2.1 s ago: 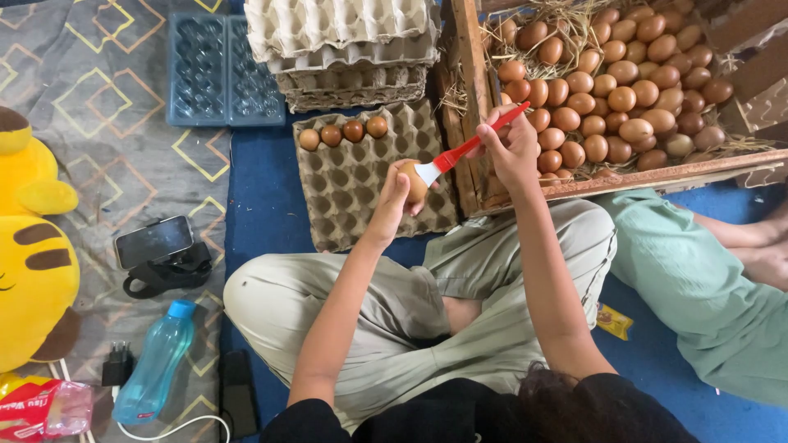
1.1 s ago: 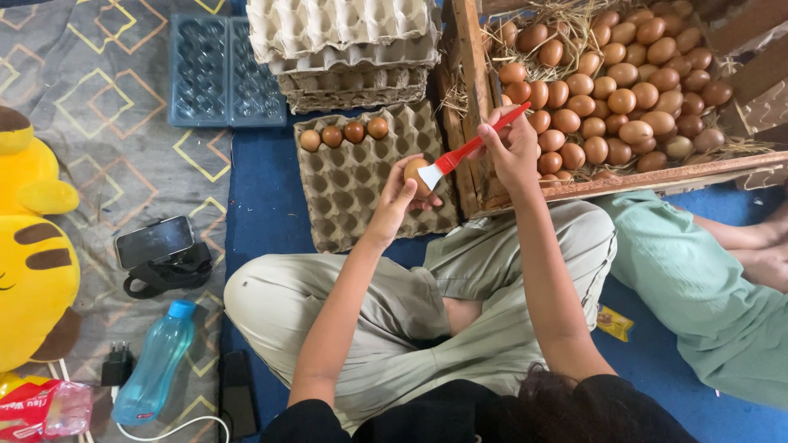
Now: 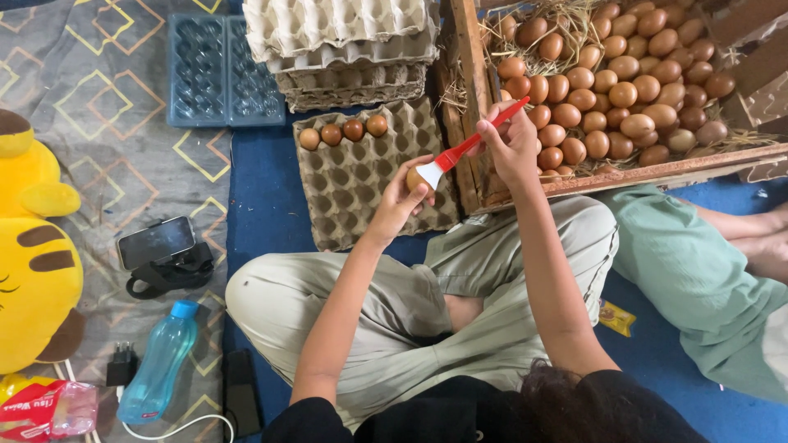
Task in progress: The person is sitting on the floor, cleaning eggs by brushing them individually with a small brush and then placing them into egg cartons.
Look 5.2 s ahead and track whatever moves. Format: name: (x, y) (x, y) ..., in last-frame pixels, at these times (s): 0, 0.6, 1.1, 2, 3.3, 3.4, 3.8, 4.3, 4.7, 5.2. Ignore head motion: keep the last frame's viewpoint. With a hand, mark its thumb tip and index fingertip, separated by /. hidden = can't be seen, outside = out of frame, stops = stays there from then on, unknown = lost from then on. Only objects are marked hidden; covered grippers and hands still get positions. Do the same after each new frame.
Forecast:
light brown egg: (419, 180) (417, 179) (413, 171) (406, 165) (411, 166) (410, 166) (411, 173) (416, 177) stops
left hand: (429, 182)/(430, 155) (434, 191)/(426, 159) (417, 177)/(417, 148) (410, 173)/(404, 142) (416, 173)/(409, 142) (421, 177)/(409, 143) (403, 170)/(408, 152) (406, 166)/(424, 155) (413, 169)/(422, 148) (412, 172)/(424, 153)
right hand: (478, 121)/(487, 118) (479, 119)/(487, 116) (480, 117)/(487, 115) (507, 114)/(485, 123) (504, 117)/(484, 127) (505, 118)/(485, 129) (499, 118)/(481, 131) (501, 119)/(481, 133) (508, 117)/(488, 130) (507, 119)/(488, 132)

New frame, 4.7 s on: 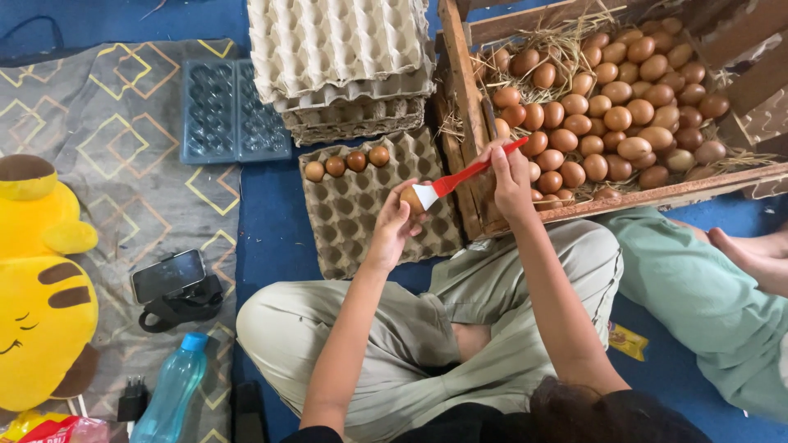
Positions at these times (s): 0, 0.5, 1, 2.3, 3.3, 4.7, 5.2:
left hand: (407, 199)/(416, 178) (407, 202)/(419, 182) (405, 202)/(413, 190) (408, 201)/(422, 185) (417, 207)/(424, 187) (391, 195)/(415, 188) (408, 199)/(416, 179)

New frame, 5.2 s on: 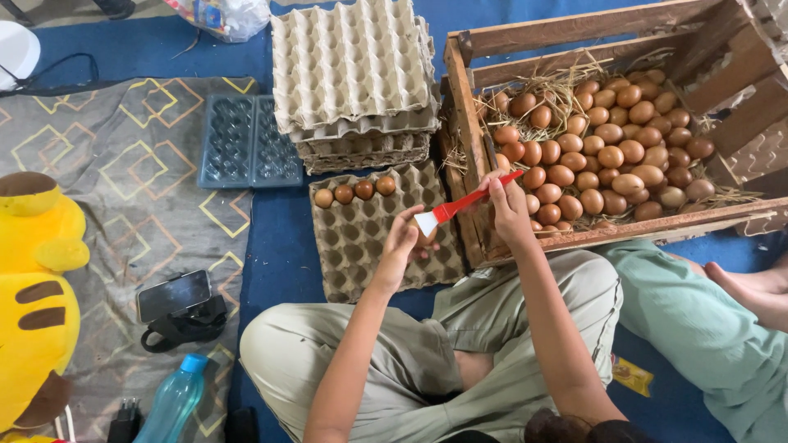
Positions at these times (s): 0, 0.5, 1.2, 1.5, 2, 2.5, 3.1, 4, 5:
light brown egg: (422, 231) (419, 231) (417, 232) (416, 228) (415, 226) (417, 228) (423, 234) (417, 225) (398, 192)
left hand: (416, 223)/(423, 206) (422, 231)/(423, 210) (425, 235)/(424, 214) (428, 234)/(421, 208) (412, 224)/(413, 205) (426, 233)/(420, 210) (417, 227)/(423, 215) (411, 223)/(412, 209) (384, 200)/(386, 190)
right hand: (495, 177)/(478, 187) (492, 178)/(476, 188) (486, 180)/(471, 192) (488, 180)/(473, 192) (487, 180)/(471, 192) (485, 181)/(469, 191) (488, 177)/(471, 188) (475, 187)/(463, 194) unknown

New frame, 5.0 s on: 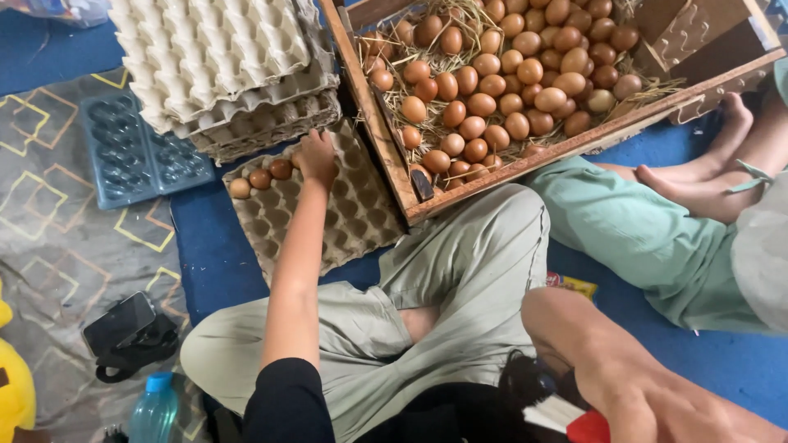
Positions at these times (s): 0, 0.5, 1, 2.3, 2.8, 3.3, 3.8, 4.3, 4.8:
red brush with white bristles: hidden hidden (547, 311) (480, 94) (486, 85) (465, 62) (485, 26) (382, 170) (358, 147)
light brown egg: (323, 145) (335, 134) stops
brown egg: (412, 108) (412, 108) (412, 108) hidden hidden (454, 77) outside (370, 199) (364, 195)
left hand: (324, 153)/(323, 142) (333, 164)/(324, 145) (303, 194)/(290, 169) (298, 194)/(281, 173) (286, 194)/(269, 174) (256, 192)/(239, 179) (285, 179)/(277, 167) (347, 182)/(361, 184) (335, 182)/(358, 179)

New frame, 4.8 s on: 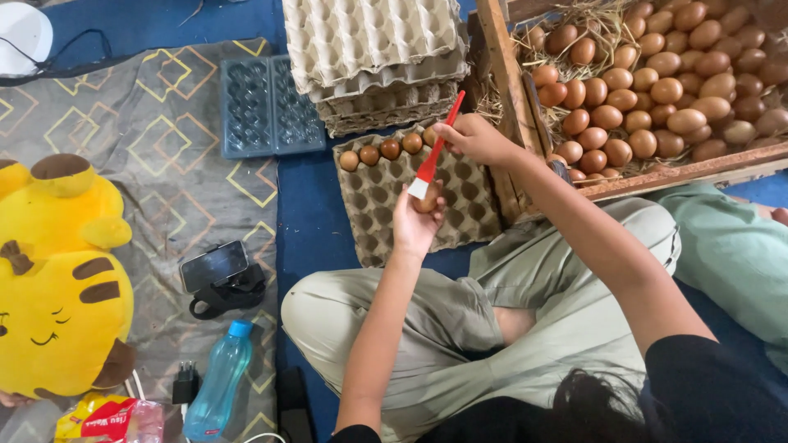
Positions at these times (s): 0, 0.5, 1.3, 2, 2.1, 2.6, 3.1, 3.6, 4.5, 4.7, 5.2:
brown egg: (425, 197) (416, 184) (406, 185) (394, 186) (394, 186) (400, 187) (401, 191) (391, 188) (403, 189) stops
left hand: (404, 179)/(426, 179) (422, 184)/(405, 163) (405, 179)/(403, 162) (410, 183)/(391, 167) (411, 183)/(393, 164) (401, 181)/(399, 165) (403, 181)/(403, 171) (408, 183)/(384, 171) (403, 185)/(395, 170) (404, 186)/(397, 167) (404, 187)/(394, 174)
right hand: (436, 132)/(461, 154) (445, 119)/(455, 150) (444, 122)/(452, 148) (438, 131)/(451, 156) (438, 135)/(451, 157) (433, 122)/(435, 150) (437, 120)/(431, 137) (429, 127)/(427, 144) (432, 125)/(429, 140) stops

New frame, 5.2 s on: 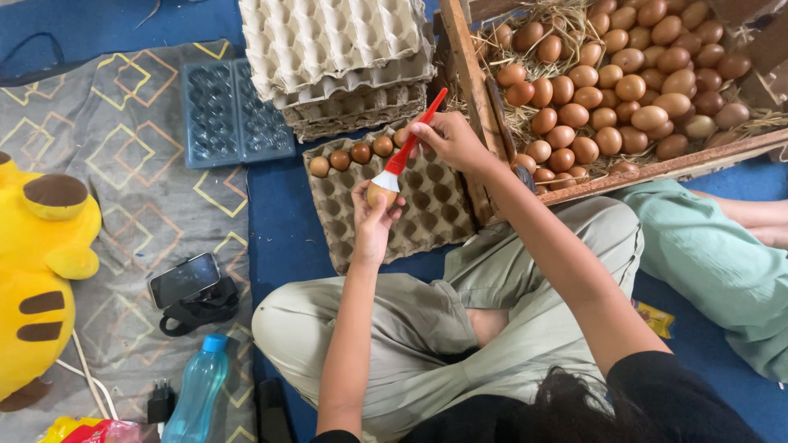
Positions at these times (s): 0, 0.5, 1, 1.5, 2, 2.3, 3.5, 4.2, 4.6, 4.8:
left hand: (381, 193)/(370, 179) (356, 187)/(370, 180) (355, 183)/(379, 176) (359, 184)/(384, 175) (363, 181)/(383, 179) (380, 185)/(386, 179) (393, 189)/(389, 186) (392, 191)/(385, 176) (363, 191)/(383, 186) (365, 192)/(380, 185)

